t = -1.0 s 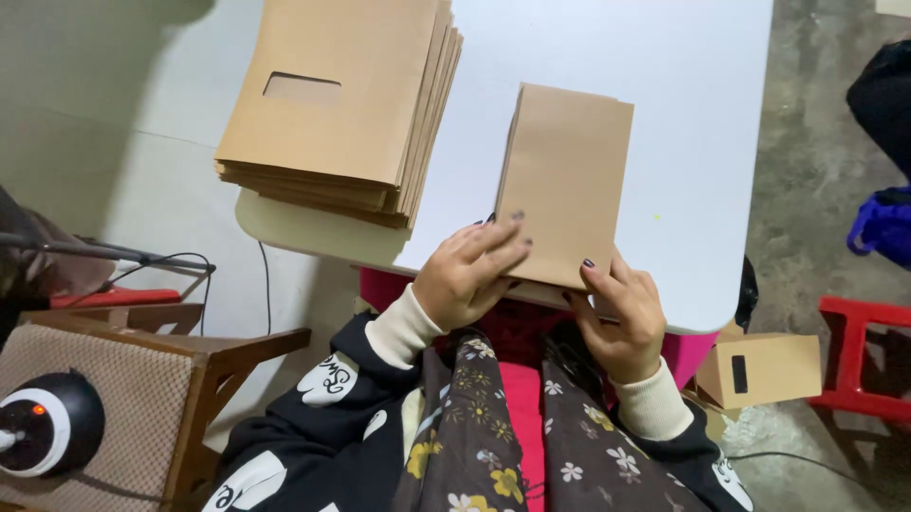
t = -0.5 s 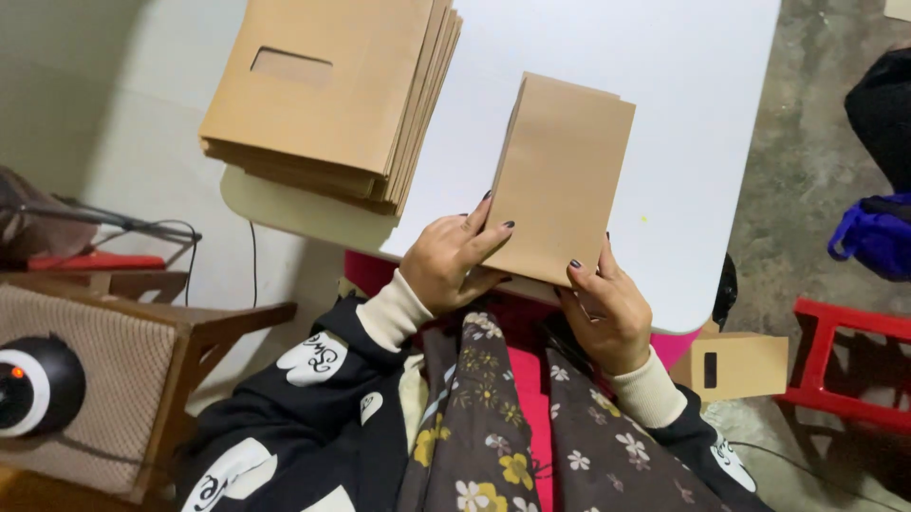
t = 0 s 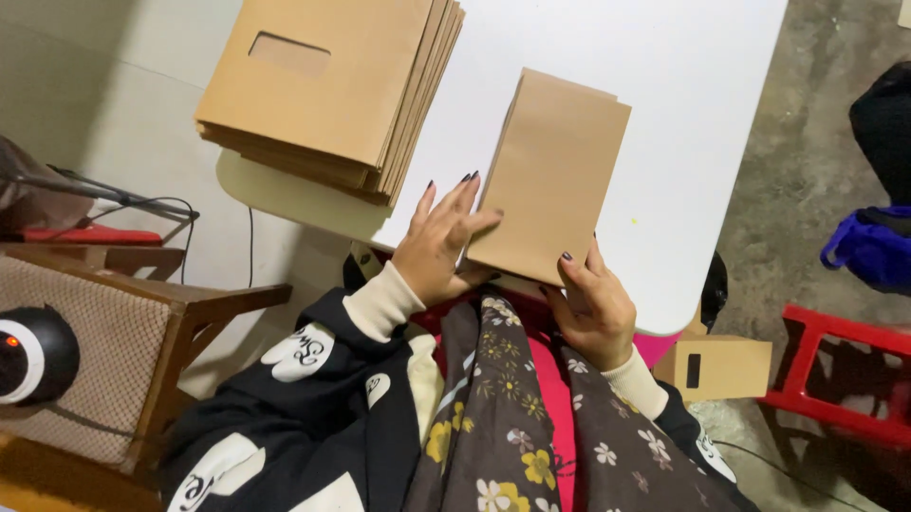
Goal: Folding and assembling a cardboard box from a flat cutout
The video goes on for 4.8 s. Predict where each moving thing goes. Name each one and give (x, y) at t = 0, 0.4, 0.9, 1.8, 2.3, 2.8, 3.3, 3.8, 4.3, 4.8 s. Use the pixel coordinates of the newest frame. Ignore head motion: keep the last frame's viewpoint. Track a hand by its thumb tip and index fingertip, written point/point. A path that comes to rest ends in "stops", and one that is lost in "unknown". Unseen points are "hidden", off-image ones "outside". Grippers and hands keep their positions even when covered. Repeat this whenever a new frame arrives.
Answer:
brown cardboard box with window: (549, 178) (549, 178) (549, 179) (546, 183) (547, 175) (543, 170) (563, 154) stops
left hand: (491, 275)/(500, 218) (492, 289)/(483, 182) (504, 286)/(482, 185) (483, 277)/(482, 191) (495, 281)/(482, 182) (493, 274)/(483, 187) (526, 279)/(544, 231) (528, 282)/(551, 231) (530, 276)/(551, 230) (533, 271)/(549, 226)
right hand: (549, 285)/(564, 258) (549, 283)/(566, 257) (553, 281)/(565, 253) (556, 290)/(569, 262) (551, 283)/(569, 259) (550, 289)/(569, 257) (529, 281)/(546, 276) (541, 268)/(551, 245) (528, 268)/(534, 248) (514, 257)/(522, 246)

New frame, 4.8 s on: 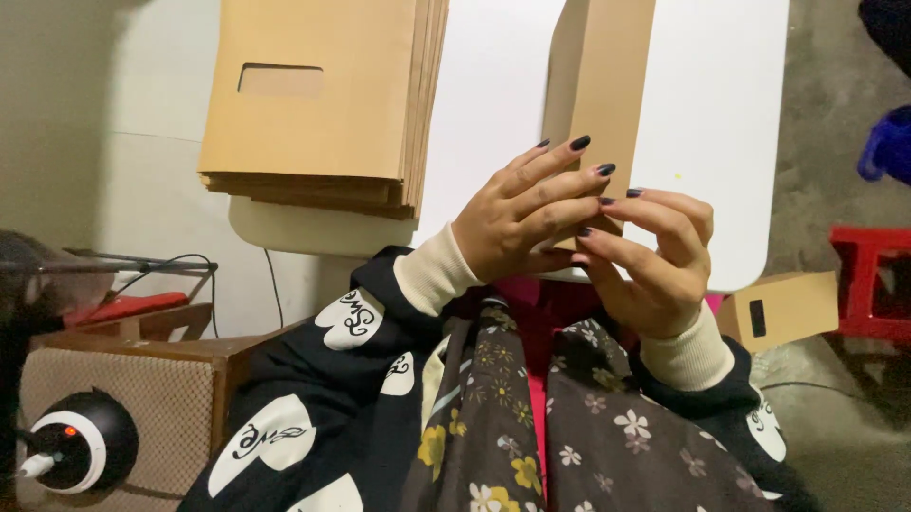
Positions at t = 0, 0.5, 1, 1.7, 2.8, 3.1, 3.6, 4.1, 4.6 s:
brown cardboard box with window: (608, 119) (603, 131) (635, 141) (613, 161) (586, 153) (588, 155) (583, 157) (578, 142) (581, 137)
left hand: (597, 259)/(609, 206) (585, 263)/(609, 207) (560, 271)/(586, 175) (548, 266)/(561, 253) (554, 269)/(557, 267) (534, 271)/(535, 265) (545, 299)/(516, 183) (586, 285)/(589, 224) (584, 273)/(590, 228)
right hand: (578, 249)/(584, 235) (567, 252)/(572, 241) (644, 253)/(660, 238) (605, 279)/(615, 257) (570, 270)/(571, 264) (592, 274)/(597, 262) (596, 288)/(647, 217) (578, 279)/(583, 252) (594, 260)/(594, 258)

